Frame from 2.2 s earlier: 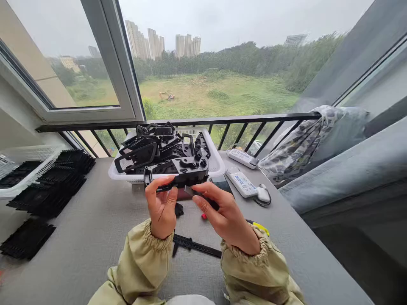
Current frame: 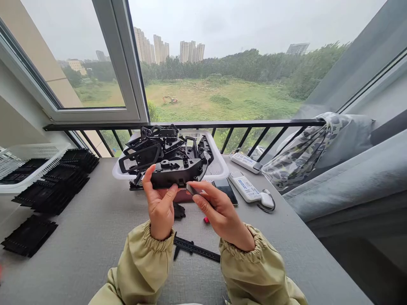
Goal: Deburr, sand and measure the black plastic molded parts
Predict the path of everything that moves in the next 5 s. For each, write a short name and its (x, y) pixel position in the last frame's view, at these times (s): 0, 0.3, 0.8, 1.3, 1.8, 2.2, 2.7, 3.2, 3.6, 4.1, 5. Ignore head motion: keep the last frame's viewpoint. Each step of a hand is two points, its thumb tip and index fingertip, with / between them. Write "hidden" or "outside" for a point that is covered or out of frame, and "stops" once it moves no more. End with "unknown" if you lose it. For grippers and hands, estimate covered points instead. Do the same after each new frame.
black plastic molded part: (173, 175) (166, 178) (164, 179) (164, 179) (165, 183) (164, 181) (168, 182) (174, 177) (177, 175) (169, 176) (164, 180)
metal file with black and yellow handle: (210, 202) (207, 203) (205, 205) (204, 203) (205, 203) (205, 204) (211, 202) (213, 202) (213, 203) (216, 203) (217, 206)
left hand: (177, 183)/(155, 165) (174, 188)/(162, 176) (178, 195)/(172, 187) (182, 195)/(175, 185) (183, 194)/(169, 184) (177, 193)/(169, 183) (180, 187)/(159, 176) (174, 184)/(153, 168) (176, 183)/(155, 166) (182, 188)/(152, 164) (186, 195)/(167, 179)
right hand: (193, 196)/(186, 186) (190, 197)/(188, 193) (189, 200)/(184, 193) (190, 196)/(187, 191) (192, 198)/(188, 192) (191, 197)/(187, 193) (196, 194)/(193, 189) (200, 192)/(196, 186) (200, 193)/(196, 187) (198, 194)/(194, 189) (198, 197)/(193, 192)

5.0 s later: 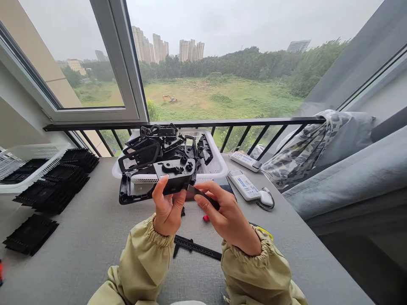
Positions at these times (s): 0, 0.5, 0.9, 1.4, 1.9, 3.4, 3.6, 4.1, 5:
black plastic molded part: (162, 179) (163, 178) (167, 177) (173, 176) (163, 176) (162, 237) (162, 233) (161, 230) (163, 227)
metal file with black and yellow handle: (215, 204) (213, 205) (217, 201) (212, 203) (209, 203) (247, 277) (242, 298) outside outside
left hand: (184, 193)/(165, 177) (183, 190)/(160, 173) (177, 185)/(148, 164) (184, 184)/(169, 168) (176, 182)/(172, 177) (169, 240)/(162, 235) (167, 236)/(159, 233) stops
right hand: (197, 195)/(192, 190) (195, 197)/(190, 192) (199, 190)/(194, 180) (194, 195)/(187, 186) (191, 195)/(187, 188) (252, 259)/(241, 235) (232, 255)/(225, 241) (184, 267)/(179, 250) (179, 269)/(173, 248)

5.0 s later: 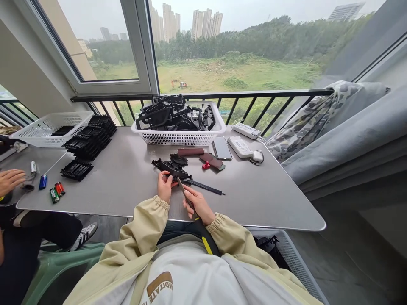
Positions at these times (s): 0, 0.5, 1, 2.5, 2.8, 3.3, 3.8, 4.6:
left hand: (174, 174)/(168, 174) (177, 178)/(168, 173) (173, 175)/(165, 174) (176, 176)/(169, 176) (176, 176)/(166, 176) (176, 176)/(166, 173) (180, 181)/(166, 175) (176, 177)/(164, 177)
right hand: (183, 190)/(179, 184) (188, 191)/(183, 185) (191, 191)/(186, 188) (186, 194)/(189, 194) (189, 193)/(190, 193) (191, 194)/(192, 194) (193, 194)/(191, 190) (189, 200)/(186, 194)

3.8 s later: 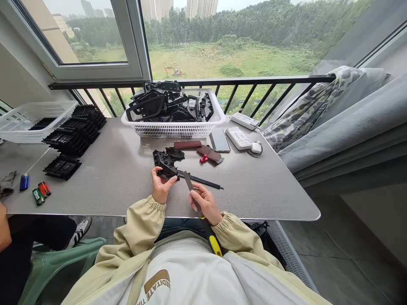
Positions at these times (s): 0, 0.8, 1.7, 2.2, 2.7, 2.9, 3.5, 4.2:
black plastic molded part: (165, 163) (162, 164) (165, 164) (168, 167) (168, 166) (168, 167) (183, 176) (180, 174)
metal file with black and yellow handle: (201, 213) (196, 213) (201, 212) (199, 215) (200, 216) (199, 217) (198, 194) (204, 196)
left hand: (176, 176)/(161, 170) (172, 172)/(159, 173) (169, 172)/(160, 172) (170, 174)/(161, 172) (170, 174)/(161, 172) (170, 174)/(161, 172) (187, 190)/(167, 163) (179, 178)/(178, 173)
right hand: (191, 190)/(188, 186) (186, 196)/(183, 190) (190, 192)/(186, 187) (186, 196)/(184, 191) (188, 197)/(185, 192) (186, 198)/(184, 193) (200, 174)/(195, 170) (200, 179)/(194, 173)

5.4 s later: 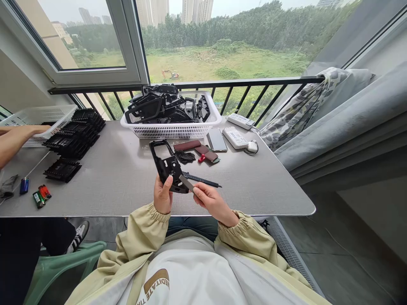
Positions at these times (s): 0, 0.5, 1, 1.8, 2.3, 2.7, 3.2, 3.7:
black plastic molded part: (169, 168) (171, 170) (174, 172) (166, 169) (166, 171) (160, 170) (165, 163) (166, 165)
metal file with black and yellow handle: (207, 202) (202, 204) (203, 205) (205, 197) (202, 197) (204, 186) (197, 167) (196, 170)
left hand: (171, 175)/(170, 172) (170, 175)/(171, 173) (176, 177)/(169, 171) (174, 175)/(161, 172) (173, 176)/(160, 173) (164, 172)/(153, 173) (166, 162)/(159, 163) (166, 161)/(155, 159)
right hand: (191, 188)/(193, 195) (193, 187)/(188, 192) (193, 187)/(190, 193) (192, 188)/(193, 194) (192, 189)/(193, 195) (196, 180)/(195, 186) (185, 167)/(188, 167) (186, 158)/(185, 160)

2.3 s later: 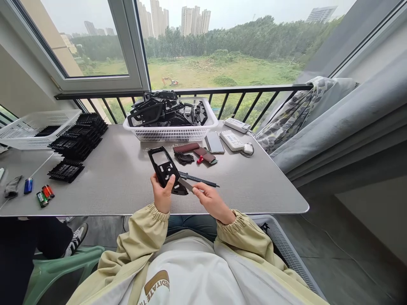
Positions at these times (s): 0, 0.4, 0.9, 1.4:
metal file with black and yellow handle: (200, 195) (203, 185) (196, 168) (195, 171)
left hand: (173, 175)/(161, 172) (164, 171)/(154, 172) (167, 163)/(160, 164) (166, 162)/(155, 160)
right hand: (191, 187)/(192, 193) (195, 179)/(194, 185) (184, 168)/(187, 169) (185, 160)/(184, 162)

